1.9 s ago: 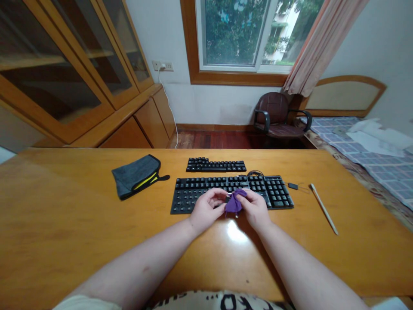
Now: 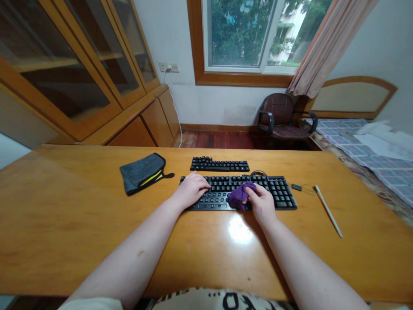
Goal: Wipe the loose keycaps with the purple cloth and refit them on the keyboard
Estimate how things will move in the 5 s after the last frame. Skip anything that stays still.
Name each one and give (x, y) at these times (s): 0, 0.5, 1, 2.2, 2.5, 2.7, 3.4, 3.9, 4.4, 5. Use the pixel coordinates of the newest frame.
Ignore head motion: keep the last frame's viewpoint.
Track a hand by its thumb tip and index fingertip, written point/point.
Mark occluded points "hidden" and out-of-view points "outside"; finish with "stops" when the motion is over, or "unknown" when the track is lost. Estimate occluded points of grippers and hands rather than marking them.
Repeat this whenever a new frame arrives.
black keycap: hidden hidden hidden hidden hidden hidden hidden (227, 165) (230, 195) (230, 197)
left hand: (208, 189)/(212, 188) (207, 190)/(211, 187) (209, 191)/(212, 188) (212, 195)/(211, 193) (210, 179)/(209, 180) (207, 160)/(207, 160) (214, 157)/(212, 157) (228, 166)/(227, 164) (229, 199)/(228, 192) (229, 200)/(228, 198)
right hand: (247, 188)/(244, 189) (246, 188)/(244, 189) (246, 188)/(244, 189) (245, 188)/(243, 188) (245, 188)/(242, 188) (243, 189)/(241, 190) (242, 190)/(241, 193) (242, 191)/(241, 185) (238, 195)/(242, 192) (233, 201)/(231, 195)

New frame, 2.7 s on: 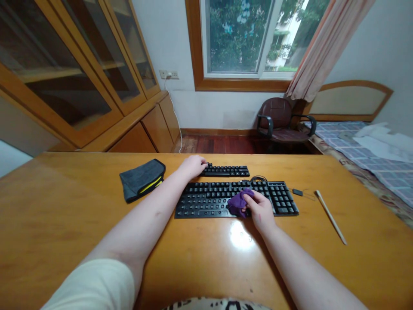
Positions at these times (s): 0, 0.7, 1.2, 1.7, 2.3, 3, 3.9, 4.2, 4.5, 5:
black keycap: hidden hidden (227, 171) (230, 202) stops
left hand: (207, 165)/(207, 165) (214, 163)/(213, 163) (228, 172)/(228, 170) (230, 206)/(228, 198) (230, 206)/(229, 204) (230, 206)/(230, 203) (232, 208)/(231, 200) (231, 208)/(229, 200) (230, 208)/(230, 206) (232, 210)/(229, 203)
right hand: (244, 195)/(242, 196) (243, 196)/(242, 199) (243, 197)/(241, 191) (239, 201)/(242, 199) (234, 208)/(231, 202) (235, 205)/(231, 205) (236, 204)/(237, 200) (236, 203)/(234, 201) (233, 209)/(231, 204) (237, 203)/(235, 204)

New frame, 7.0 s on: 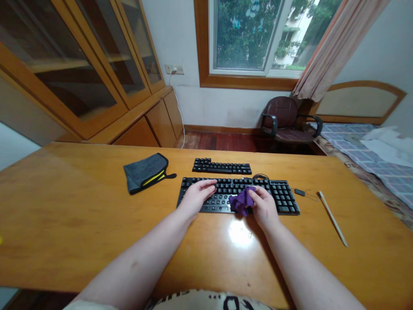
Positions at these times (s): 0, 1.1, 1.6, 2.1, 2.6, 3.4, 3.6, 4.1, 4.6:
black keyboard: (238, 195) (238, 195) (238, 195) (238, 195) (238, 195) (238, 195) (238, 195) (247, 197) (246, 196)
black keycap: (215, 185) (204, 187) (204, 190) (204, 189) hidden hidden hidden hidden hidden
left hand: (215, 189)/(216, 182) (204, 189)/(207, 186) (204, 191)/(207, 189) (203, 191)/(206, 190) (203, 190)/(207, 192) (203, 196)/(206, 192) (200, 189)/(205, 184) (200, 178)/(195, 171) (210, 157)/(208, 157)

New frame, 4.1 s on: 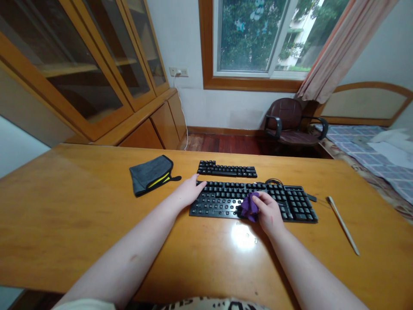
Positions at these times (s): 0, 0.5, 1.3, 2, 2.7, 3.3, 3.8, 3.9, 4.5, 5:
purple cloth: (248, 207) (249, 208) (246, 203) (242, 204) (243, 207) (243, 206) (243, 207) (243, 207) (238, 214) (240, 215)
black keycap: hidden hidden (235, 179) (242, 257) (240, 235) (239, 219) (231, 202) (231, 201) (235, 208) (234, 207)
left hand: (205, 180)/(200, 174) (215, 159)/(213, 159) (235, 180)/(235, 179) (240, 219)/(244, 212) (251, 304)/outside (241, 227)/(244, 220) (230, 205)/(227, 199) (229, 205)/(226, 199) (237, 210)/(234, 207) (237, 211)/(237, 211)
right hand: (253, 197)/(252, 196) (252, 197)/(251, 197) (249, 198)/(247, 194) (241, 206)/(240, 200) (243, 203)/(242, 198) (244, 203)/(242, 197) (243, 206)/(242, 200) (243, 206)/(242, 201) (239, 213)/(235, 206) (237, 210)/(236, 210)

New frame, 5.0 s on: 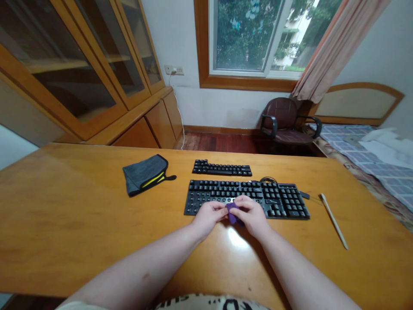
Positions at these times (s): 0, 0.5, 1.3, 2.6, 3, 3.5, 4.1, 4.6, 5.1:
black keycap: (228, 205) (228, 204) (226, 210) (224, 203) (210, 190) (208, 192) (206, 192) hidden hidden
left hand: (231, 209)/(231, 210) (228, 205)/(230, 205) (227, 214)/(227, 212) (224, 208)/(225, 199) (211, 194)/(211, 186) (208, 194)/(209, 189) (209, 195)/(209, 191) (208, 195)/(210, 195) (212, 200)/(212, 196)
right hand: (231, 209)/(230, 209) (239, 199)/(236, 201) (228, 214)/(229, 209) (232, 209)/(233, 209) (235, 204)/(237, 205) stops

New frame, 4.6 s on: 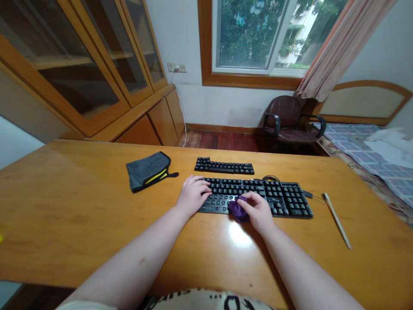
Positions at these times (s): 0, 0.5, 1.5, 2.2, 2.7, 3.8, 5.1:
black keycap: hidden hidden hidden hidden (231, 189) (232, 203) (223, 206)
left hand: (211, 192)/(212, 192) (215, 197)/(214, 194) (202, 161)/(204, 160) (214, 155)/(214, 154) (229, 193)/(232, 185) (232, 207)/(234, 202) (229, 207)/(231, 202)
right hand: (238, 200)/(240, 201) (238, 200)/(240, 201) (238, 200)/(240, 201) (238, 200)/(240, 202) (241, 198)/(240, 192) (235, 204)/(232, 201) (237, 205)/(233, 199)

